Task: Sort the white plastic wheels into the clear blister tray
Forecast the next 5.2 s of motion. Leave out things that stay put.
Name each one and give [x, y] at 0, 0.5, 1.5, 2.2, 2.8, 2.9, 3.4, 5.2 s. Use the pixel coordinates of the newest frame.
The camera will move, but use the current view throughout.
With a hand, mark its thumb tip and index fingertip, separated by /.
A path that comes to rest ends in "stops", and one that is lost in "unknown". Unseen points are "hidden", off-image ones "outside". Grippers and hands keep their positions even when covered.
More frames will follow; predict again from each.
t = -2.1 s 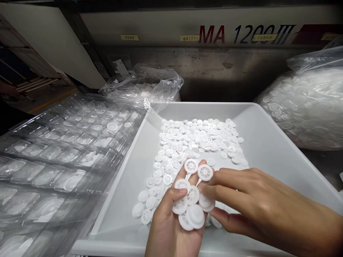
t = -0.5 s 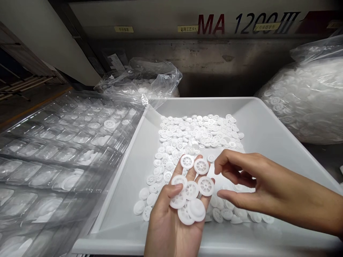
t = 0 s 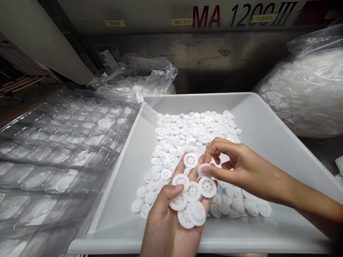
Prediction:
left hand: [185, 178]/[184, 156] [179, 175]/[179, 156] [183, 179]/[185, 155] [183, 180]/[177, 162] [183, 179]/[180, 159] [183, 179]/[181, 159] [184, 179]/[182, 159] [185, 197]/[188, 156]
right hand: [201, 169]/[206, 168] [206, 195]/[203, 179] [215, 206]/[213, 214] [217, 196]/[230, 214] [221, 167]/[216, 160] [220, 169]/[215, 161] [222, 177]/[215, 165] [204, 219]/[195, 207]

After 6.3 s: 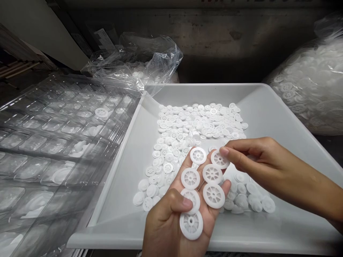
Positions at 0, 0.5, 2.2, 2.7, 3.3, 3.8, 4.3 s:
handful of white plastic wheels: [202, 190] [201, 190] [195, 184] [200, 183] stops
left hand: [192, 196]/[200, 150] [191, 192]/[190, 159] [187, 195]/[188, 147] [190, 188]/[188, 156] [184, 173]/[190, 151] [197, 190]/[191, 152] [196, 167]/[195, 137]
right hand: [217, 156]/[229, 173] [228, 162]/[221, 146] [219, 209]/[214, 224] [215, 210]/[195, 209] [211, 217]/[199, 208] [217, 211]/[207, 216] [215, 218]/[208, 219]

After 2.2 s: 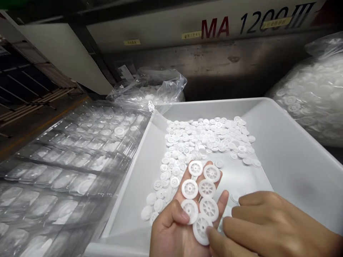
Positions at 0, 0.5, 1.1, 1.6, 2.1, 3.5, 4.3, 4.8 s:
handful of white plastic wheels: [200, 200] [207, 199] [207, 199] [206, 200] [204, 200] [208, 198] stops
left hand: [193, 211]/[194, 162] [195, 203]/[195, 170] [190, 187]/[197, 166] [202, 206]/[197, 167] [200, 182]/[200, 152] [194, 188]/[199, 165] [201, 189]/[198, 164] [201, 191]/[195, 164]
right hand: [225, 228]/[221, 245] [220, 228]/[200, 226] [215, 235]/[204, 225] [221, 228]/[211, 233] [218, 235]/[212, 237] [219, 236]/[207, 229] [218, 239]/[204, 224] [225, 251]/outside

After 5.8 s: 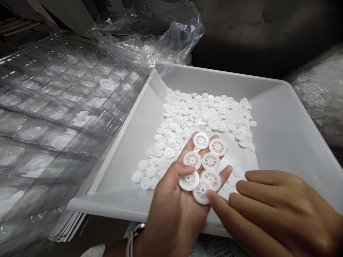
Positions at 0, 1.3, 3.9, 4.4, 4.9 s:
left hand: [198, 161]/[192, 137] [196, 160]/[194, 139] [182, 151]/[196, 136] [190, 152]/[202, 133] [194, 147]/[219, 137]
right hand: [231, 210]/[210, 200] [233, 206]/[215, 189] [288, 120]/[277, 155] [250, 177]/[216, 171] [234, 209]/[205, 175]

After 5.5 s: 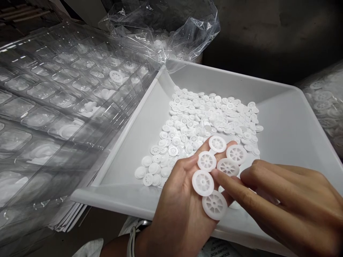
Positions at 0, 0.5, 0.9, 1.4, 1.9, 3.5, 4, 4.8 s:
handful of white plastic wheels: [217, 173] [216, 173] [215, 174] [212, 173] [211, 172] hidden hidden [201, 170]
left hand: [204, 146]/[232, 132] [202, 151]/[216, 135] [204, 150]/[222, 135] [202, 149]/[213, 135] [201, 152]/[206, 137] unknown
right hand: [249, 225]/[216, 174] [247, 187]/[227, 166] [238, 184]/[227, 158] [227, 196]/[222, 173] [246, 175]/[237, 151] outside unknown

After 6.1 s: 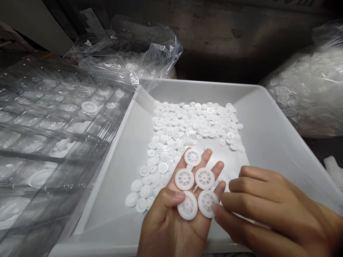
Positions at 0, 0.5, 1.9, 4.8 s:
handful of white plastic wheels: [196, 185] [197, 187] [206, 190] [212, 191]
left hand: [186, 187]/[189, 155] [189, 189]/[190, 153] [199, 198]/[196, 156] [189, 171]/[208, 152]
right hand: [230, 212]/[225, 225] [224, 188]/[210, 168] [222, 162]/[218, 160] [225, 224]/[214, 240]

